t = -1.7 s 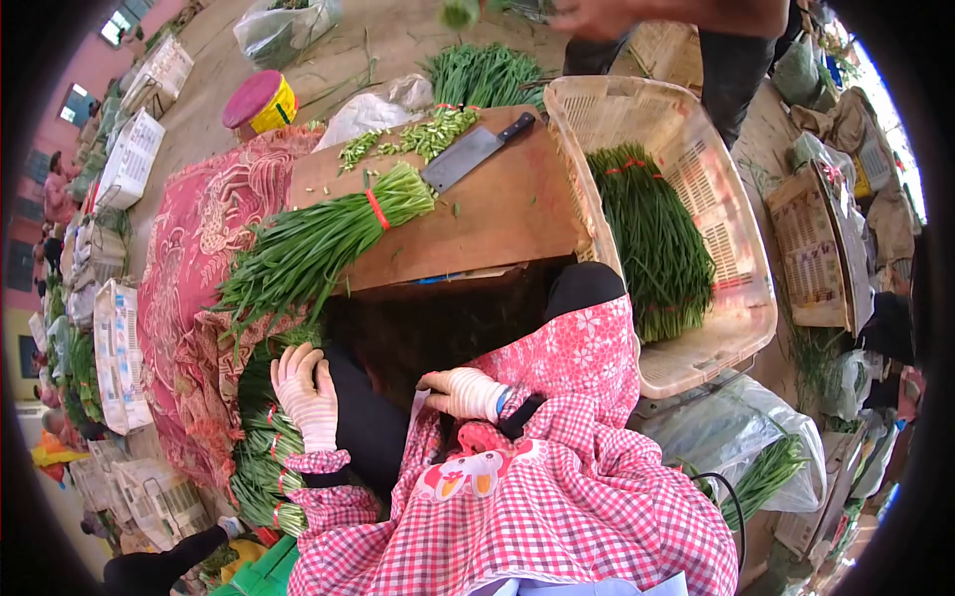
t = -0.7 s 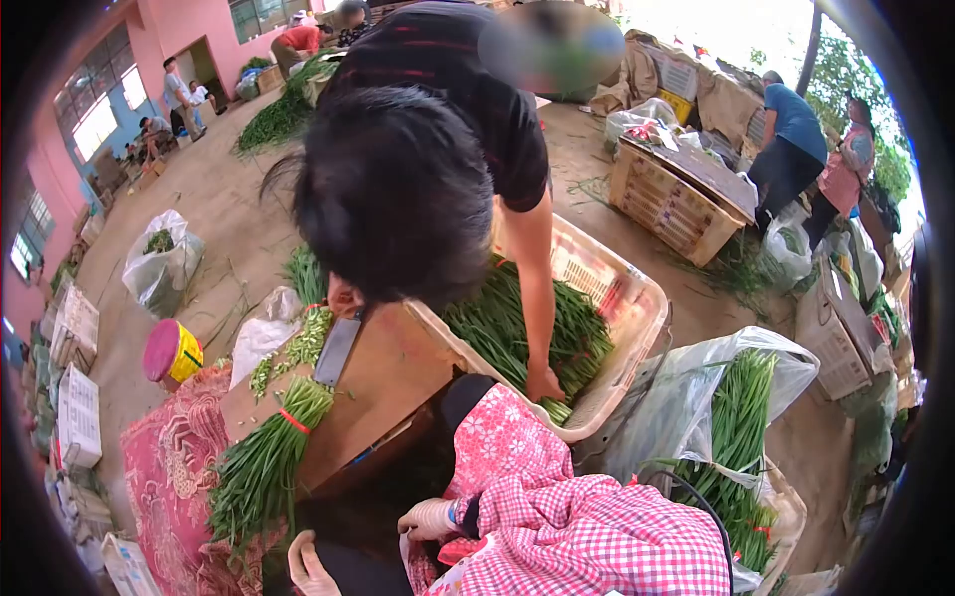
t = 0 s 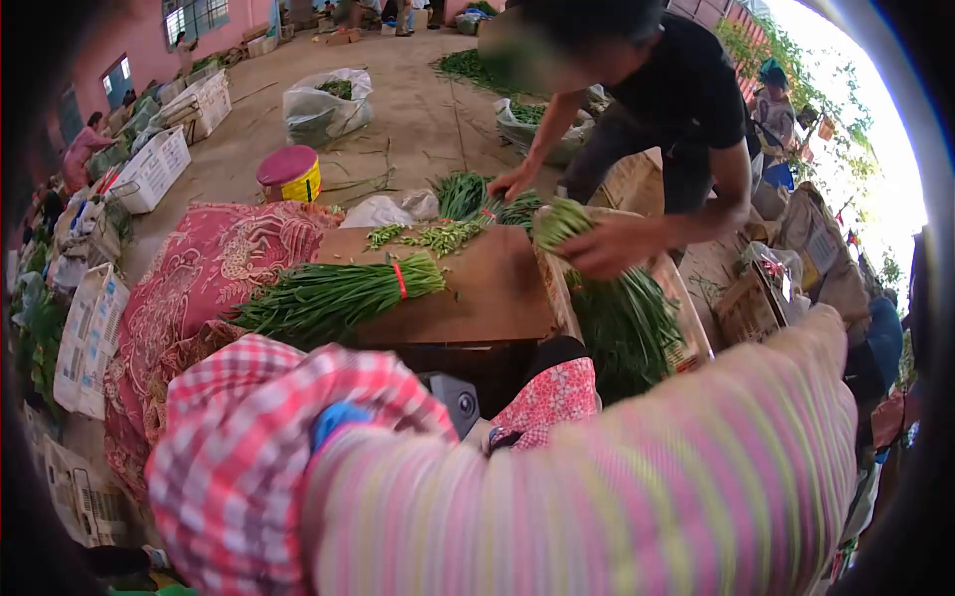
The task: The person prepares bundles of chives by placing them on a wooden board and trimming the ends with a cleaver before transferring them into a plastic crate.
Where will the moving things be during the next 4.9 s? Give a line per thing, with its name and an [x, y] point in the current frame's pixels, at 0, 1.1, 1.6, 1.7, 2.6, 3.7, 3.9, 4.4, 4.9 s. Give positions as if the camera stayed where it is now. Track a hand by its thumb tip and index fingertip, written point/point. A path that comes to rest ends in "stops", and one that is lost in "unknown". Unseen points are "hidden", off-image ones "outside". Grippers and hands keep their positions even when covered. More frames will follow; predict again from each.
steel cleaver with black handle: hidden [475, 223] [470, 246] [467, 248] [461, 258] [497, 265] stops
chive bundle with red band: [604, 283] [572, 302] [572, 303] [570, 304] [562, 290] [514, 205] [478, 199] stops
left hand: [731, 397]/[760, 356] [687, 489]/[712, 440] [680, 446]/[704, 404] [682, 435]/[703, 396] [336, 385]/[330, 368] [342, 380]/[335, 372] stops

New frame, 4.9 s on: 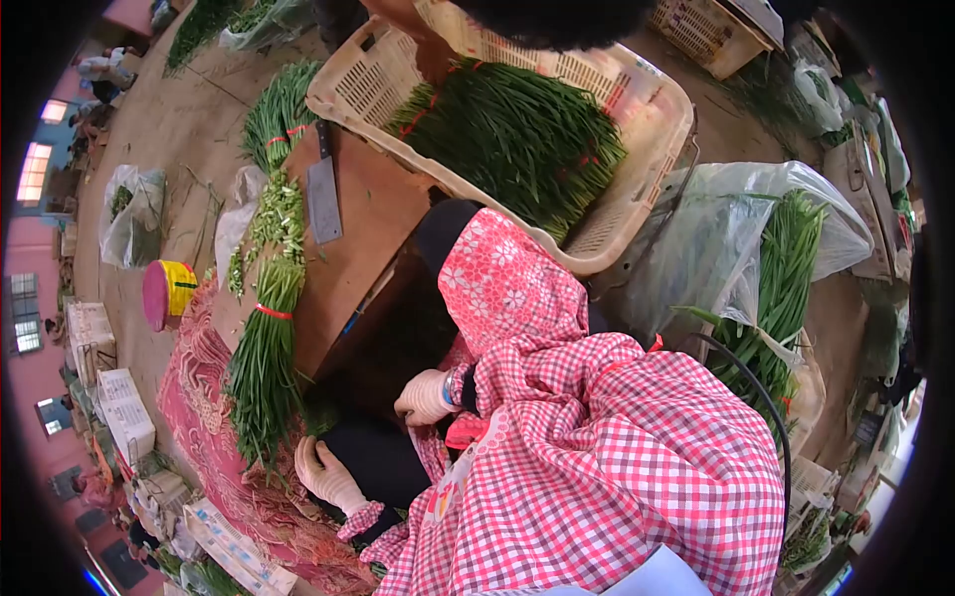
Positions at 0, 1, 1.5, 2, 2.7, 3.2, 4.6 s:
steel cleaver with black handle: [324, 191] [324, 191] [303, 188] [257, 197] hidden hidden [325, 215]
chive bundle with red band: [500, 119] [483, 90] [433, 108] [394, 165] [379, 188] hidden [292, 80]

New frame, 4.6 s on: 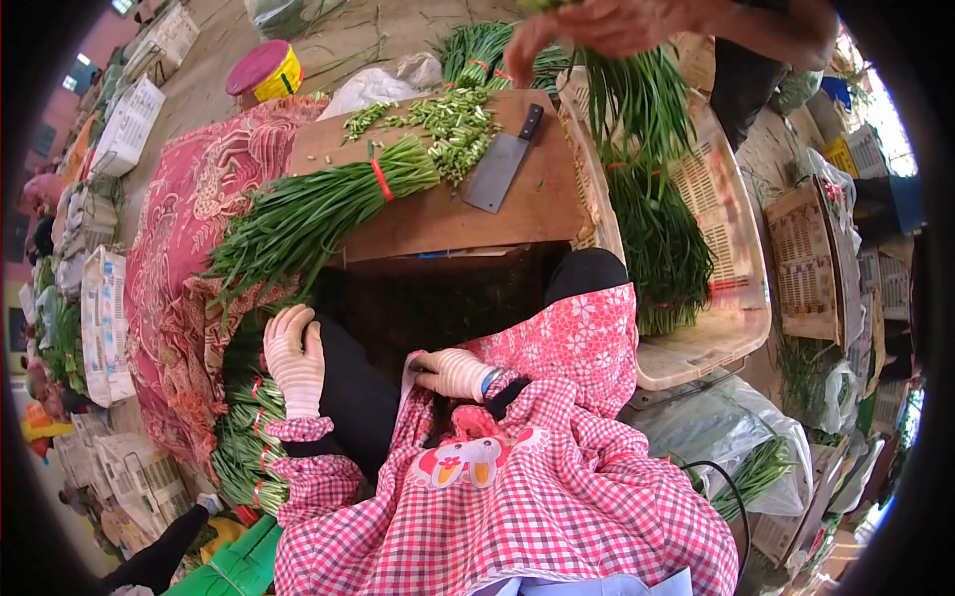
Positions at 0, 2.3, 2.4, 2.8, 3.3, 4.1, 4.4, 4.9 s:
steel cleaver with black handle: [501, 164] [501, 164] [501, 164] [501, 164] [501, 164] [501, 164] [503, 142] [515, 78]
chive bundle with red band: hidden hidden hidden hidden hidden [777, 315] [839, 249] [799, 252]

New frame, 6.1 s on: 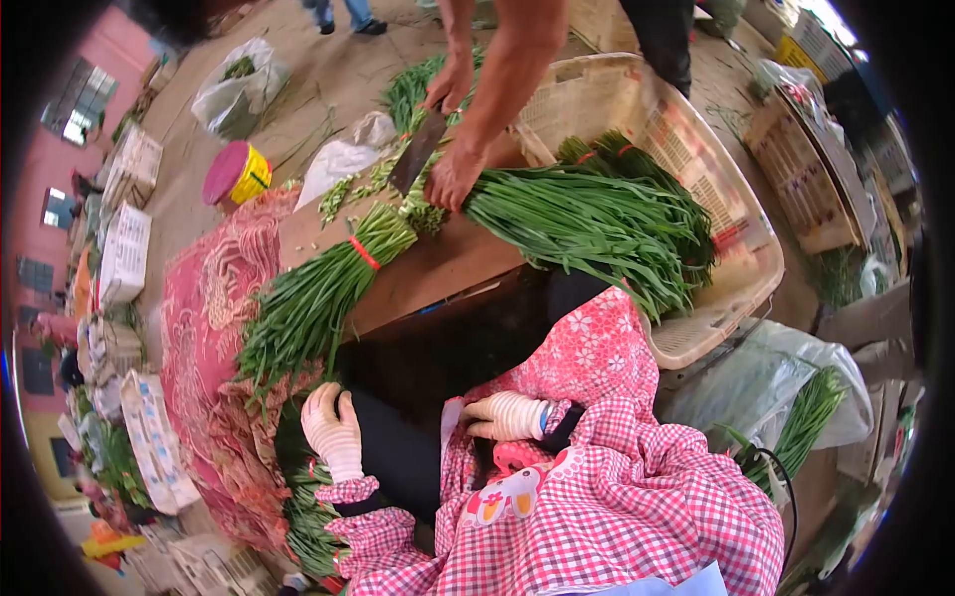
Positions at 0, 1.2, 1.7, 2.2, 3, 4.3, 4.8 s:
steel cleaver with black handle: [419, 149] [415, 179] [422, 175] [424, 177] [465, 176] stops
chive bundle with red band: [552, 213] hidden hidden hidden [702, 81] [718, 202] [668, 228]
chive bundle with red band: hidden hidden hidden hidden hidden [595, 91] [548, 58]

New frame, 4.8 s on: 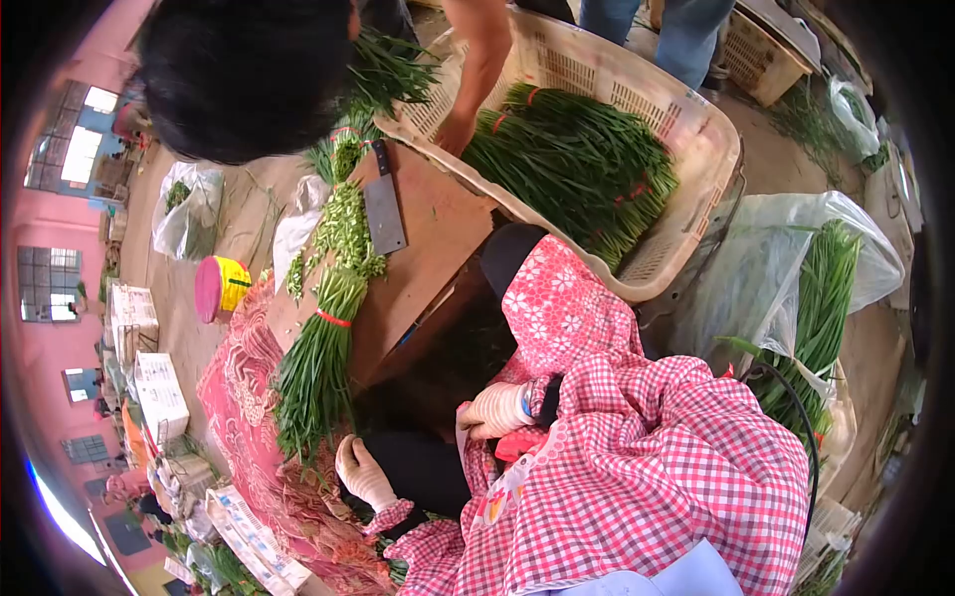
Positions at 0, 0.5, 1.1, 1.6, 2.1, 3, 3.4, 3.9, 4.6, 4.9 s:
steel cleaver with black handle: [384, 206] [384, 206] [347, 203] [317, 202] [343, 203] [362, 228] [363, 212] [381, 232] [408, 260] [408, 260]
chive bundle with red band: [380, 72] [358, 48] [509, 159] [499, 180] [502, 174] [504, 171] [501, 170] [475, 139] [587, 5] [683, 82]

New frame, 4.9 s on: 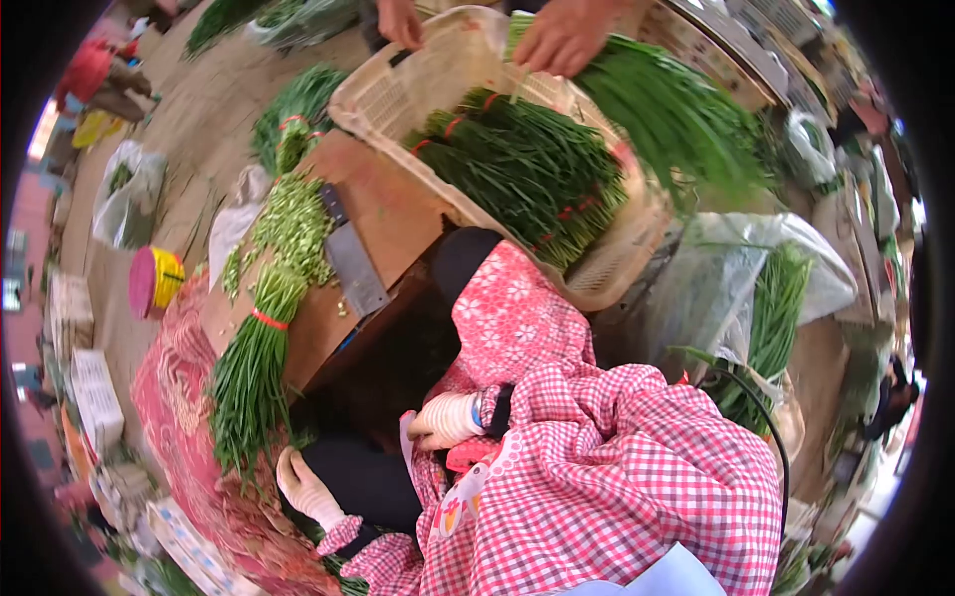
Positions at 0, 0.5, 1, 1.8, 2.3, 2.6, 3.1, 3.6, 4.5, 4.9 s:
chive bundle with red band: [298, 119] [298, 119] [298, 119] [298, 119] [297, 121] [304, 117] [307, 61] [410, 60] [482, 211] [496, 218]
chive bundle with red band: [649, 101] [606, 109] [511, 171] [511, 176] [500, 182] [500, 182] [500, 182] [500, 182] hidden hidden

